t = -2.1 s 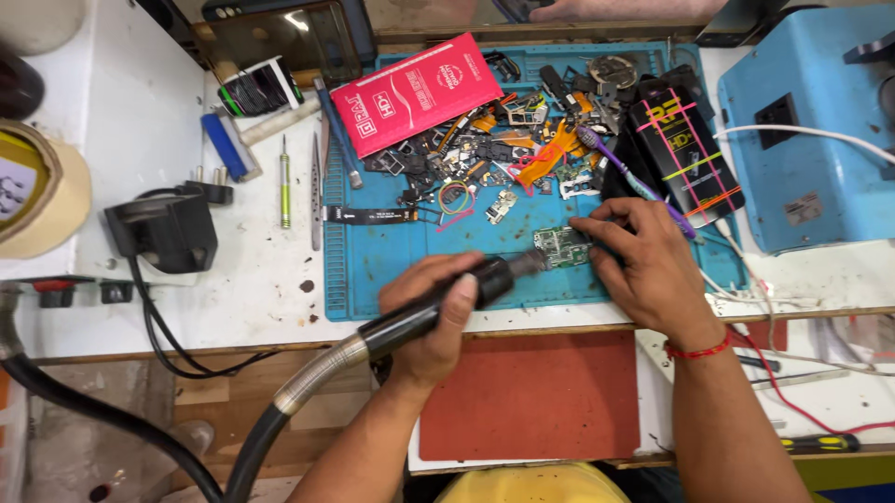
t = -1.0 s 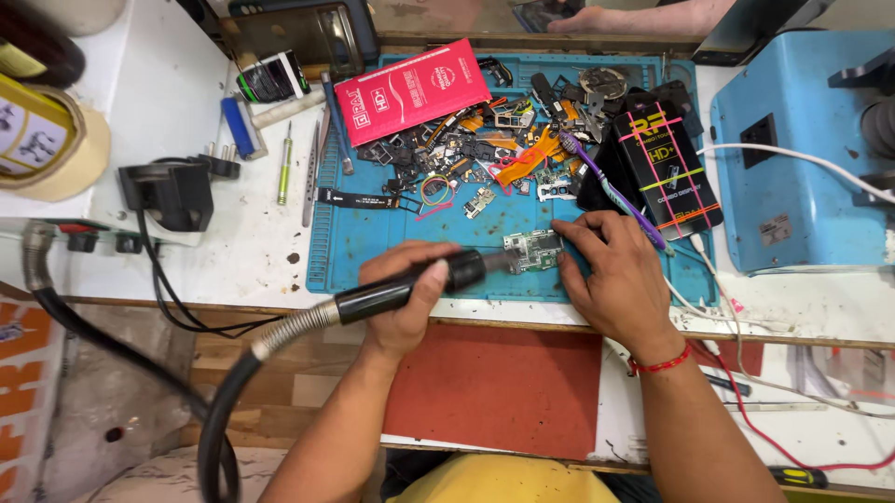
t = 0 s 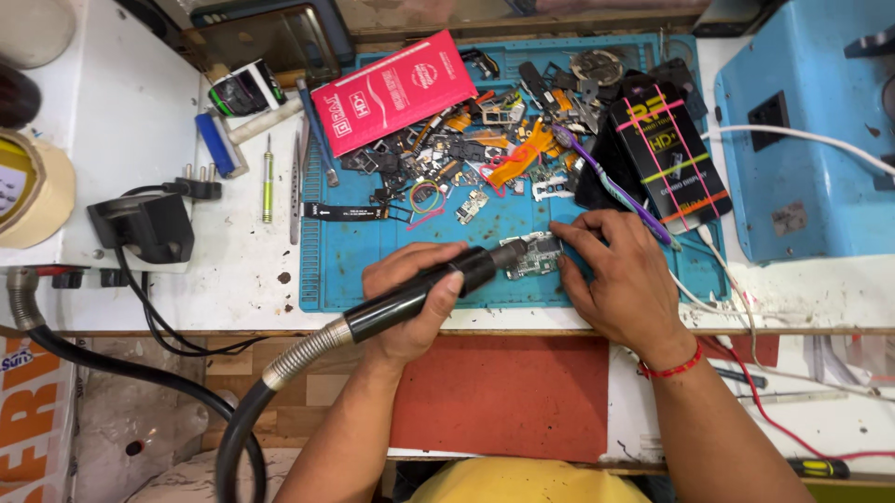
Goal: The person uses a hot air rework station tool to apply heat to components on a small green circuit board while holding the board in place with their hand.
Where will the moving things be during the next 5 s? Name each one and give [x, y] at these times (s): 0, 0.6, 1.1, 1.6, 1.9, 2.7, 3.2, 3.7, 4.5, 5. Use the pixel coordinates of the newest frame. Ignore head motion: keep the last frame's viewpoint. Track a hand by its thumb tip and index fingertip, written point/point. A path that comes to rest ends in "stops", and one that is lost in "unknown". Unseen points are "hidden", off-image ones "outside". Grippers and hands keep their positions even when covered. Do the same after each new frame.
left hand: [458, 282]/[460, 255] [466, 285]/[466, 255] [469, 293]/[469, 260] [468, 290]/[468, 257] [465, 284]/[465, 253] [459, 283]/[461, 255] [455, 281]/[458, 259] [450, 282]/[456, 260] stops

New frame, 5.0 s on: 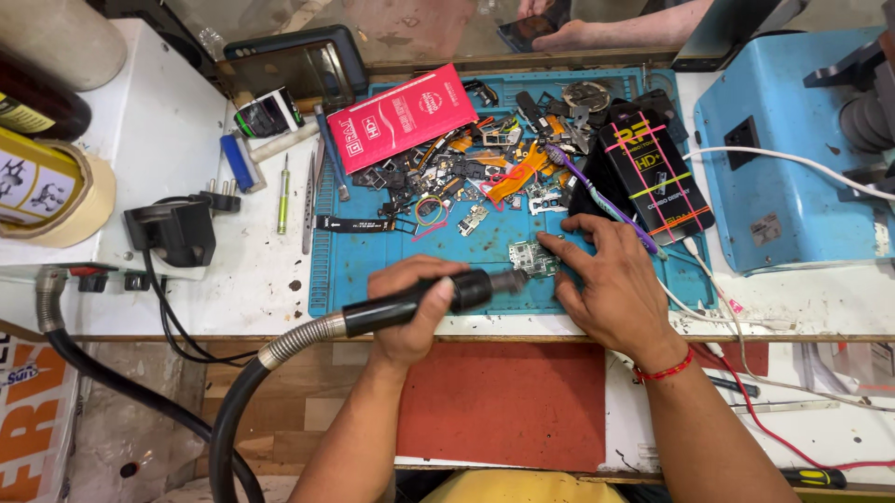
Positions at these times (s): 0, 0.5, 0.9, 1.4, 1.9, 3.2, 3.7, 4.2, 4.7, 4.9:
left hand: [445, 279]/[450, 265] [442, 280]/[448, 263] [440, 279]/[446, 265] [454, 296]/[456, 271] [450, 297]/[446, 270] stops

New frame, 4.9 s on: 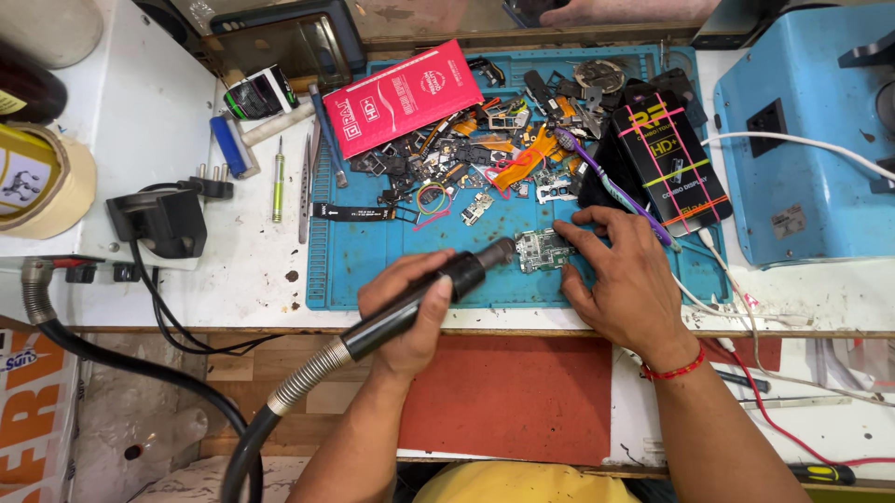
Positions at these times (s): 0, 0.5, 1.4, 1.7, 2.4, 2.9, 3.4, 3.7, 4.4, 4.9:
left hand: [452, 289]/[450, 264] [447, 287]/[447, 261] [437, 272]/[447, 258] [445, 276]/[452, 259] [442, 282]/[446, 261] [450, 282]/[452, 261] [443, 273]/[450, 257] [448, 279]/[454, 260] [444, 271]/[448, 253] [448, 283]/[450, 259]

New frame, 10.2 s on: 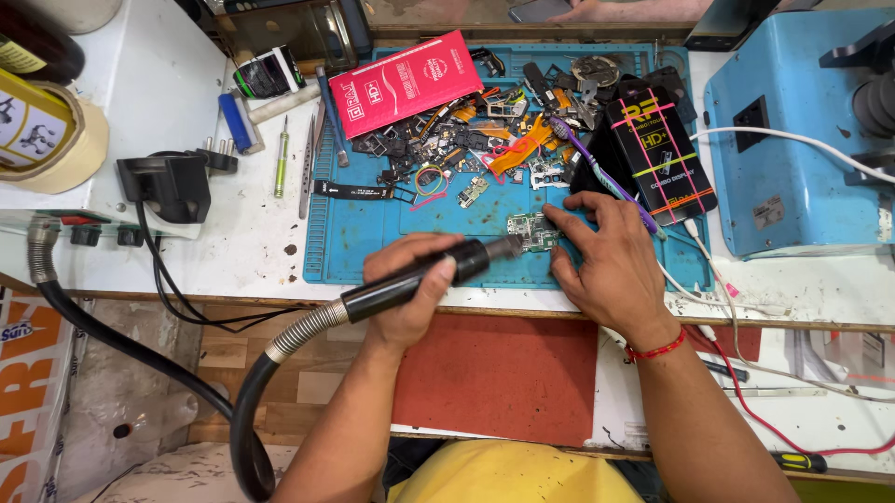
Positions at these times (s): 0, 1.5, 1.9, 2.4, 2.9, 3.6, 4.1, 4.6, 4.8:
left hand: [449, 261]/[449, 239] [454, 269]/[456, 239] [453, 263]/[456, 238] [454, 264]/[457, 239] [451, 258]/[452, 234] [459, 266]/[461, 237] [463, 267]/[465, 238] [465, 271]/[466, 241] [450, 264]/[456, 240]

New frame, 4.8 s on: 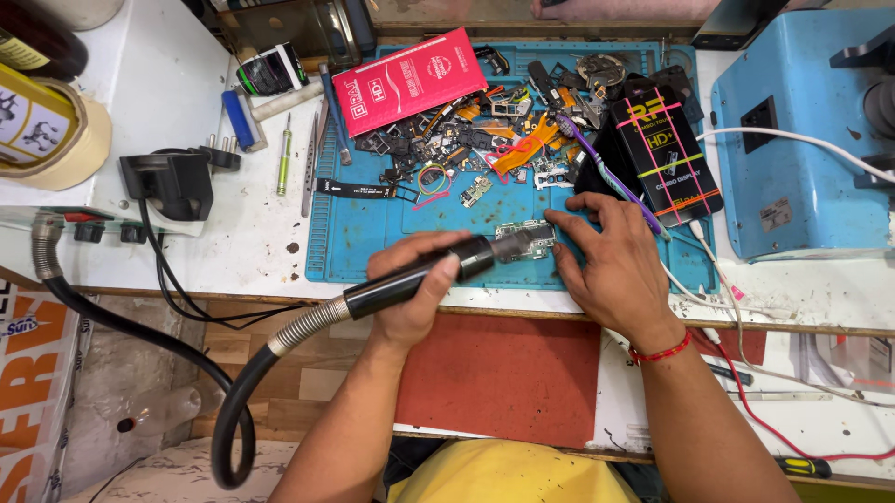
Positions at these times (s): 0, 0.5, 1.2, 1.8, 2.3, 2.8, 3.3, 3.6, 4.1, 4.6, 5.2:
left hand: [455, 264]/[460, 240] [444, 256]/[451, 240] [432, 256]/[441, 241] [447, 258]/[449, 241] [443, 252]/[445, 235] [444, 256]/[444, 239] [447, 252]/[448, 233] [452, 256]/[451, 232] [454, 262]/[455, 238] [463, 271]/[461, 238] [462, 267]/[460, 235]
right hand: [556, 249]/[551, 213] [545, 266]/[545, 215] [558, 255]/[551, 211] [558, 256]/[550, 212] [557, 255]/[549, 212] [558, 256]/[549, 212] [557, 255]/[548, 213] [555, 257]/[547, 213] [556, 256]/[548, 214] [555, 257]/[547, 213] [562, 249]/[557, 209]

